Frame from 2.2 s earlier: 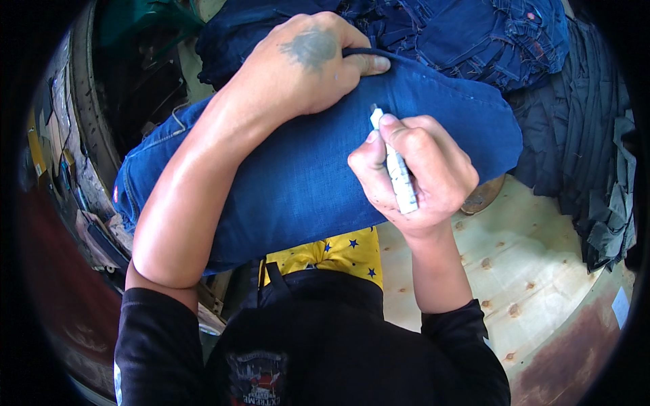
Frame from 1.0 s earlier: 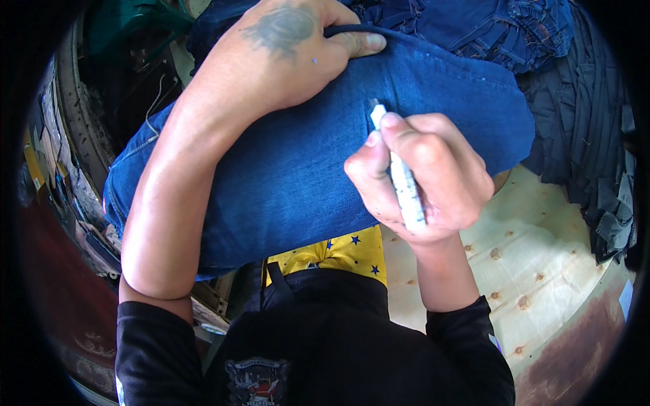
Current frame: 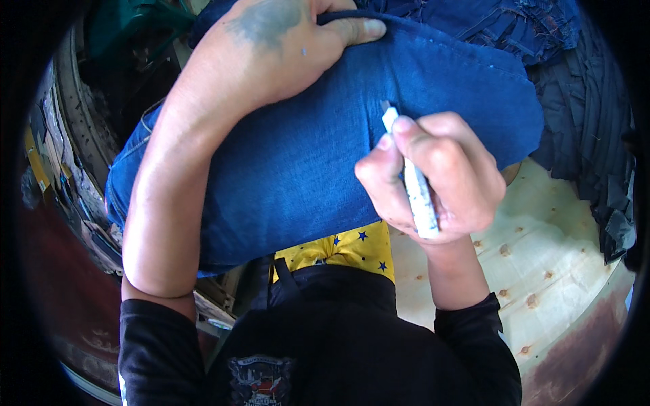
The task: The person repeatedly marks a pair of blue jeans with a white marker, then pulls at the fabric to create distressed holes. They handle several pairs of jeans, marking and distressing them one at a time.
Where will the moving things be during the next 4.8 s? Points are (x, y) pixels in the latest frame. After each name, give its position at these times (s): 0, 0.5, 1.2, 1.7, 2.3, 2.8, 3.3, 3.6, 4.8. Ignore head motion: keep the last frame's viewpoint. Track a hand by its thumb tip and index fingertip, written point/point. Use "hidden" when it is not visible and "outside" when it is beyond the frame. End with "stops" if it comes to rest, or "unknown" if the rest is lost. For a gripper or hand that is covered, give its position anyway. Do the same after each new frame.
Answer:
white marker-like blade tool: (412, 175) (451, 179) (410, 177) (452, 124) (452, 136) (459, 145) (461, 150) (462, 151) (267, 232)
blue jeans: (315, 148) (312, 150) (280, 194) (275, 176) (272, 170) (276, 169) (278, 168) (272, 164) (249, 174)
left hand: (379, 32)/(349, 40) (372, 27)/(354, 18) (263, 177)/(256, 173) (339, 176)/(346, 194) (340, 179)/(347, 179) (339, 172)/(345, 169) (329, 169)/(333, 164) (307, 168)/(319, 167) (243, 141)/(247, 72)
right hand: (382, 141)/(395, 140) (425, 148)/(427, 135) (374, 149)/(376, 152) (396, 131)/(419, 163) (404, 137)/(425, 166) (404, 144)/(431, 171) (405, 148)/(429, 171) (406, 150)/(430, 174) (246, 210)/(246, 213)

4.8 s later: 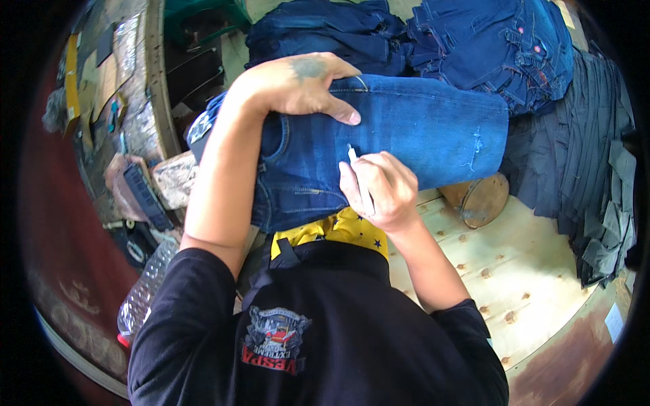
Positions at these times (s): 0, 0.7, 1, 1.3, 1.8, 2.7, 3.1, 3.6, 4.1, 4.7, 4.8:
white marker-like blade tool: (360, 179) (359, 150) (352, 149) (345, 155) (352, 146) (353, 148) (356, 154) (357, 157) (360, 156) (388, 163) (384, 162)
blue jeans: (340, 144) (330, 133) (326, 133) (324, 133) (325, 132) (328, 130) (329, 129) (329, 131) (331, 131) (350, 134) (342, 132)
left hand: (351, 119)/(354, 79) (360, 104)/(358, 85) (352, 100)/(350, 83) (352, 91)/(351, 76) (350, 91)/(352, 79) (352, 90)/(350, 75) (352, 95)/(350, 81) (353, 93)/(349, 81) (353, 94)/(349, 81) (343, 75)/(343, 63) (346, 71)/(340, 57)
right hand: (343, 163)/(353, 160) (354, 129)/(352, 122) (343, 125)/(345, 121) (336, 133)/(340, 127) (347, 129)/(347, 124) (350, 133)/(349, 125) (352, 132)/(351, 127) (353, 132)/(352, 128) (356, 134)/(356, 123) (369, 149)/(386, 140) (366, 148)/(379, 138)

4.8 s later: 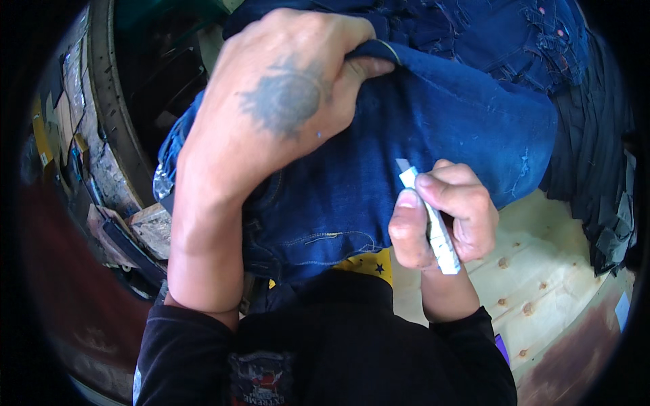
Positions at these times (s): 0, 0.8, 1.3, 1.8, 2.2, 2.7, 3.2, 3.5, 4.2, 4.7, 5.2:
white marker-like blade tool: (430, 218) (389, 186) (398, 182) (399, 193) (397, 187) (401, 185) (404, 184) (407, 187) (413, 184) (452, 173) (465, 186)
blue jeans: (364, 166) (341, 158) (345, 157) (348, 156) (349, 154) (351, 153) (352, 151) (355, 152) (357, 153) (366, 166) (389, 153)
left hand: (362, 71)/(352, 49) (362, 91)/(352, 63) (359, 85)/(352, 64) (356, 89)/(345, 61) (352, 90)/(345, 70) (361, 88)/(346, 70) (360, 91)/(346, 76) (362, 89)/(350, 74) (360, 94)/(347, 79) (354, 87)/(346, 57) (308, 215)/(222, 186)
right hand: (402, 193)/(423, 184) (375, 149)/(376, 143) (382, 153)/(383, 145) (384, 157)/(385, 150) (385, 153)/(386, 148) (387, 153)/(390, 146) (391, 156)/(396, 148) (390, 157)/(396, 143) (403, 153)/(406, 151) (422, 142)/(440, 142) (456, 171)/(456, 160)

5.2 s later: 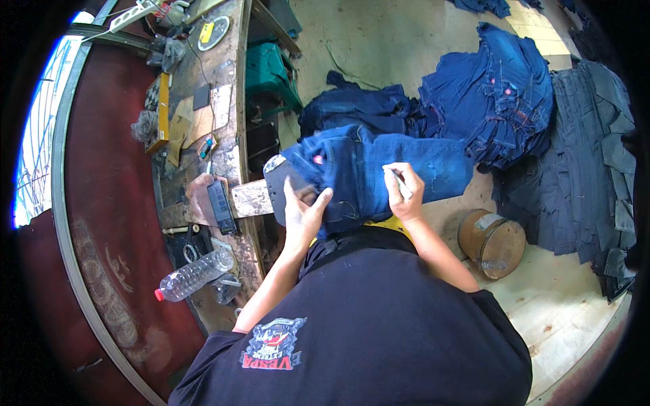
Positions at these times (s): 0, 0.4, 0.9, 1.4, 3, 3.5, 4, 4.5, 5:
white marker-like blade tool: (398, 182) (413, 177) (408, 179) (388, 188) (365, 220) (368, 213) (359, 220) (387, 207) (356, 228)
blue jeans: (368, 175) (377, 167) (385, 164) (386, 163) (389, 159) (385, 160) (384, 159) (382, 162) (380, 164)
left hand: (329, 194)/(294, 179) (327, 164)/(348, 163) (339, 171)/(350, 169) (336, 193)/(348, 183) (323, 214)/(340, 196) (322, 213)/(336, 198) (321, 215)/(334, 198) (317, 214)/(333, 196) (320, 202)/(332, 186)
right hand: (390, 173)/(391, 169) (406, 166)/(402, 168) (404, 172)/(403, 172) (379, 187)/(382, 181) (358, 214)/(361, 207) (353, 209)/(357, 203) (346, 215)/(351, 208) (381, 202)/(383, 197) (360, 219)/(350, 219)

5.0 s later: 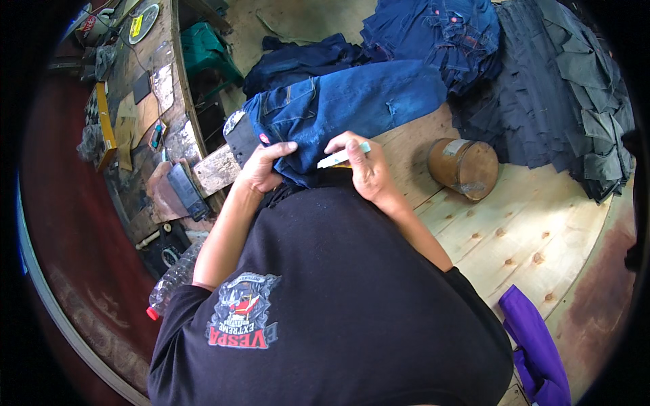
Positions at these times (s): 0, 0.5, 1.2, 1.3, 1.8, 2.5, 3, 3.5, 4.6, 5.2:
white marker-like blade tool: (343, 155) (367, 137) (432, 80) (438, 86) (564, 70) (443, 53) (475, 60) (480, 123) hidden (477, 61)
blue jeans: (337, 110) (336, 111) (334, 122) (340, 118) (442, 58) (452, 14) (452, 14) (452, 14) (464, 14) hidden
stack of blue jeans: (439, 32) (439, 32) (439, 32) (439, 32) (439, 32) (439, 32) (439, 32) (439, 32) (484, 13) (453, 25)
left hand: (293, 145)/(301, 128) (298, 157)/(303, 132) (292, 181)/(286, 179) (304, 175)/(289, 176) (418, 25)/(413, 24) (265, 84)/(250, 74) (274, 118)/(257, 114) (390, 21)/(378, 17) outside/(427, 4) (407, 27)/(391, 20)
right hand: (347, 142)/(333, 150) (347, 133)/(346, 129) (424, 76)/(427, 66) (428, 79)/(431, 72) (561, 62)/(563, 63) (432, 63)/(430, 56) (460, 56)/(467, 57) (469, 116)/(467, 121) (499, 30)/(489, 34) (456, 68)/(468, 58)

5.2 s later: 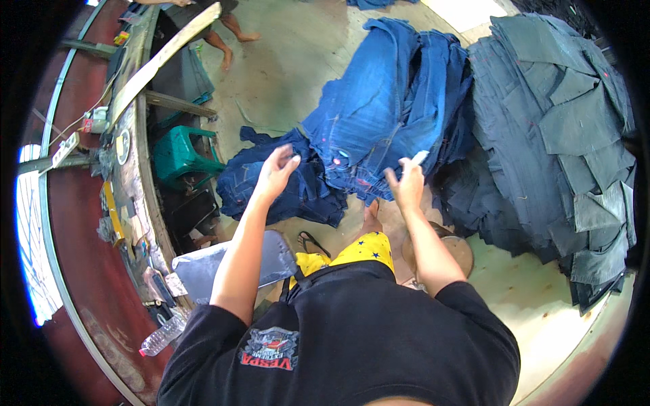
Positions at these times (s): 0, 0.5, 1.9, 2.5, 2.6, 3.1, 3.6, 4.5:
white marker-like blade tool: (417, 159) (377, 157) (277, 170) (260, 207) (246, 211) (274, 215) (269, 229) (233, 287)
stack of blue jeans: (391, 112) (399, 100) stops
blue jeans: (378, 110) (348, 144) (282, 214) (229, 256) (219, 258) (228, 256) (229, 255) (225, 263)
left hand: (298, 160)/(290, 148) (260, 232)/(271, 226) (270, 262)/(272, 257) (191, 263)/(194, 268) (183, 264)/(189, 264) (206, 263)/(216, 260) (181, 284)/(179, 277) (209, 233)/(206, 230)
right hand: (388, 176)/(404, 159) (348, 180)/(359, 159) (256, 184)/(264, 179) (250, 221)/(253, 212) (241, 225)/(239, 215) (268, 225)/(269, 207) (270, 241)/(263, 224) (231, 282)/(226, 278)

